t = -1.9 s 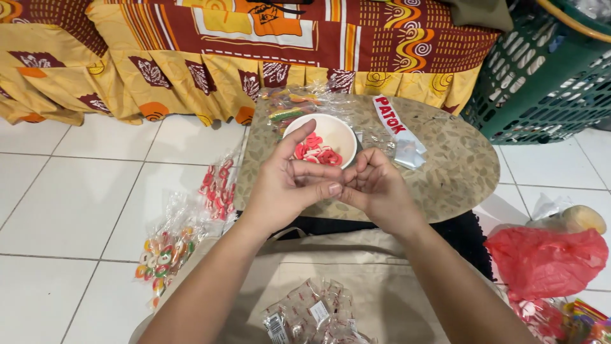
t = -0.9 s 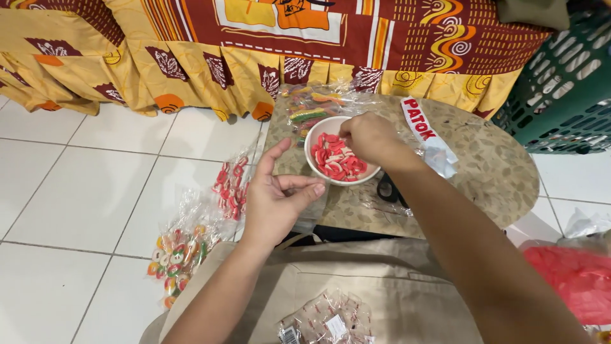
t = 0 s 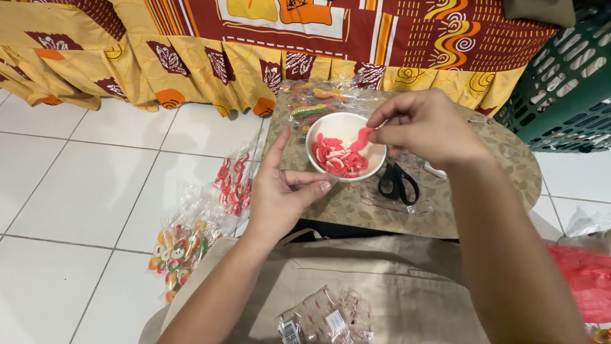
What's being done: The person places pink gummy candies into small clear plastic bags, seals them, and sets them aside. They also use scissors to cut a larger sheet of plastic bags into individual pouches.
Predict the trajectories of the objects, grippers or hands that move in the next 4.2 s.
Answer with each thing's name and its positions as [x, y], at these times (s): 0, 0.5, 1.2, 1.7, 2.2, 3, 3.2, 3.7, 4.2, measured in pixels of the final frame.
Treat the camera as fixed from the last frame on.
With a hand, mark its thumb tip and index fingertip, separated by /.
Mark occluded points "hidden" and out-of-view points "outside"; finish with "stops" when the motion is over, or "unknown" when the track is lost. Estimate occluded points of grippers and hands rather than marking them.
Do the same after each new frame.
small clear plastic bag: [320, 196] [333, 192] [342, 181] [347, 188] [350, 190] [351, 201] [352, 204] [344, 207] [317, 182]
pink gummy candy: [362, 140] [381, 153] [377, 218] [365, 210] [365, 211] [391, 173] [378, 174] [356, 182] [320, 162]
left hand: [326, 183]/[284, 128] [339, 186]/[297, 126] [340, 176]/[318, 139] [343, 178]/[334, 154] [346, 179]/[336, 146] [352, 193]/[321, 133] [356, 199]/[323, 131] [349, 201]/[320, 133] [319, 177]/[288, 125]
right hand: [377, 136]/[372, 128] [393, 150]/[391, 136] [387, 205]/[363, 177] [369, 197]/[363, 193] [370, 199]/[363, 195] [402, 170]/[400, 157] [399, 174]/[403, 161] [372, 181]/[373, 170] [344, 141]/[338, 134]

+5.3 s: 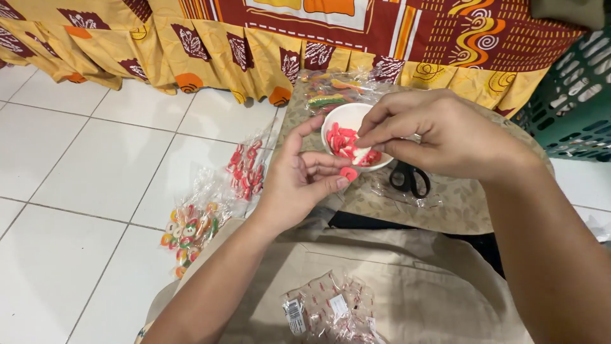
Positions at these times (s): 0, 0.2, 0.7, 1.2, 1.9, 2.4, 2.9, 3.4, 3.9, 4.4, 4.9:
small clear plastic bag: [332, 194] [336, 198] [329, 204] [324, 198] [318, 185] [341, 179] [348, 186] [349, 192] [350, 193] stops
pink gummy candy: [348, 174] [352, 178] [349, 182] [325, 194] [316, 198] [336, 186] [342, 195] [345, 201] [342, 204] [349, 207] [345, 203]
pink and white gummy candy: [361, 153] [363, 159] [354, 168] [338, 167] [320, 178] [347, 173] [351, 180] [354, 188] [355, 191] [359, 194] hidden
pink gummy candy: hidden hidden hidden hidden hidden [357, 128] [376, 148] [359, 159] [371, 167] [364, 166] [359, 187]
left hand: [344, 180]/[322, 119] [347, 185]/[324, 122] [343, 186]/[322, 126] [332, 169]/[309, 124] [318, 158]/[310, 141] [342, 168]/[320, 129] [349, 172]/[314, 122] [352, 178]/[317, 123] [354, 182]/[327, 126] [354, 181]/[330, 128] [358, 167]/[333, 124]
right hand: [391, 147]/[366, 139] [389, 156]/[361, 148] [375, 165]/[347, 161] [352, 162]/[339, 140] [357, 136]/[359, 129] [379, 123]/[370, 104] [403, 142]/[391, 131] [378, 157]/[370, 143] [387, 159]/[373, 151] [379, 155]/[371, 145] [381, 178]/[373, 163]

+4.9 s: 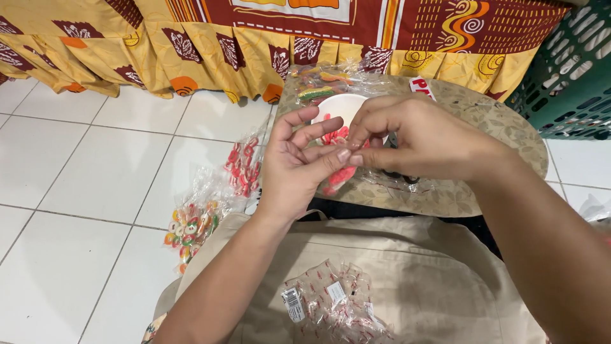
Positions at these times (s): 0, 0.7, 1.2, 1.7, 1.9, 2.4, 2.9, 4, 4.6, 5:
small clear plastic bag: [339, 178] [365, 162] [338, 162] [368, 159] [401, 162] [347, 158] [369, 180] [361, 206] [331, 224] [330, 229]
left hand: [341, 153]/[315, 112] [377, 179]/[379, 142] [355, 135]/[358, 145] [356, 164]/[357, 159] [392, 174]/[384, 167] [355, 149]/[353, 141] [369, 179]/[366, 170] [360, 190]/[361, 183] [338, 203]/[339, 197] [337, 202]/[337, 192]
right hand: [363, 162]/[355, 148] [381, 131]/[372, 110] [405, 127]/[410, 92] [420, 160]/[408, 153] [443, 130]/[448, 130] [361, 163]/[351, 168] [409, 155]/[399, 149] [368, 198]/[387, 195] [353, 209]/[370, 187] [348, 204]/[368, 186]

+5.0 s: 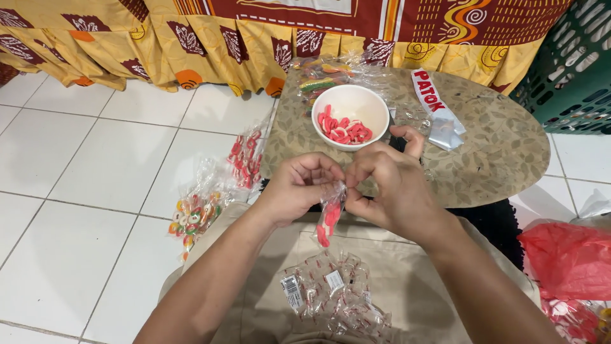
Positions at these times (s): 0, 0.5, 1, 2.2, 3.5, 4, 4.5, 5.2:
small clear plastic bag: [330, 214] [335, 197] [314, 161] hidden hidden hidden hidden hidden
small clear plastic bag: hidden hidden hidden hidden [414, 128] [376, 143] [360, 167] [304, 177]
small clear plastic bag: hidden hidden hidden hidden [481, 136] [458, 176] stops
left hand: [338, 189]/[338, 178] [336, 178]/[337, 171] [318, 164]/[320, 153] [287, 100]/[282, 90] [404, 99]/[395, 81] [368, 96]/[377, 83] [354, 117]/[352, 95] [320, 145]/[296, 97]
right hand: [349, 190]/[367, 169] [357, 171]/[356, 166] [374, 111]/[366, 113] [455, 133]/[460, 138] [479, 100]/[475, 96] [453, 95]/[481, 73] [365, 196]/[364, 187] [373, 139]/[368, 124]

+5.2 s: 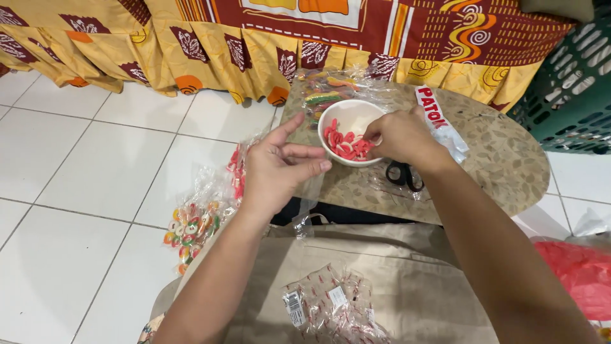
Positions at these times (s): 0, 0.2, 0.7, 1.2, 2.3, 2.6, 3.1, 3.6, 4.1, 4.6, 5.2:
small clear plastic bag: [307, 196] [305, 201] [315, 206] [330, 206] [325, 200] [306, 185] [304, 193] [323, 197] [326, 202] [325, 201] [311, 194]
pink and white gummy candy: hidden hidden [355, 160] [354, 176] [331, 160] [315, 155] [317, 162] [337, 180] [341, 183] [331, 191] [309, 199]
pink gummy candy: hidden hidden hidden hidden hidden hidden [350, 116] [355, 156] [351, 167] [339, 169] [318, 187]
left hand: [325, 164]/[302, 115] [326, 169]/[304, 119] [344, 182]/[327, 124] [352, 190]/[338, 132] [336, 171]/[324, 118] [323, 168]/[311, 127] [322, 174]/[314, 136] [338, 190]/[344, 163] [343, 194]/[348, 171] [338, 174]/[342, 164] [323, 166]/[324, 149]
right hand: [375, 155]/[370, 140] [372, 147]/[369, 137] [365, 150]/[355, 143] [363, 166]/[351, 159] [345, 154]/[332, 124] [355, 138]/[356, 132] [355, 120]/[357, 118] [372, 154]/[359, 138] [369, 166]/[359, 151] [352, 170]/[343, 160] [359, 124]/[352, 117]

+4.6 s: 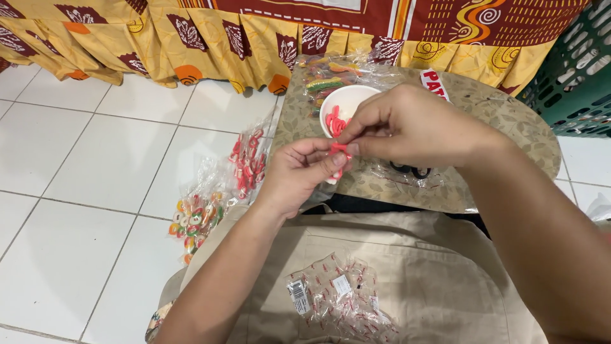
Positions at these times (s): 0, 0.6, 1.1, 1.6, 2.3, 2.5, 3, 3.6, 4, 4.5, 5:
small clear plastic bag: [327, 186] [313, 180] [306, 177] [319, 181] [331, 186] [332, 188] [333, 189] [372, 162] [379, 183] [364, 187] [356, 162]
pink and white gummy candy: [333, 176] [310, 185] [303, 183] [316, 186] [327, 192] [327, 194] [320, 204] [359, 178] hidden hidden hidden
pink gummy candy: [341, 153] [319, 173] [311, 171] [325, 177] [328, 185] [329, 187] [331, 193] [372, 161] hidden hidden hidden
pink and white gummy candy: hidden hidden hidden [350, 124] [353, 148] [351, 154] [365, 149] [388, 142] hidden hidden hidden
left hand: [340, 158]/[344, 149] [324, 151]/[326, 134] [315, 152]/[314, 131] [332, 162]/[326, 123] [345, 172]/[339, 125] [345, 171]/[340, 128] [352, 162]/[344, 124] [342, 215]/[348, 197] [333, 214]/[334, 167] [375, 177]/[387, 153] [357, 164]/[363, 169]
right hand: [354, 153]/[345, 144] [362, 109]/[355, 102] [353, 134]/[350, 125] [367, 117]/[361, 107] [368, 141]/[359, 133] [362, 150]/[357, 142] [365, 189]/[347, 171] [409, 127]/[399, 114] [402, 153]/[401, 136] [400, 152]/[389, 126] [431, 158]/[428, 114]

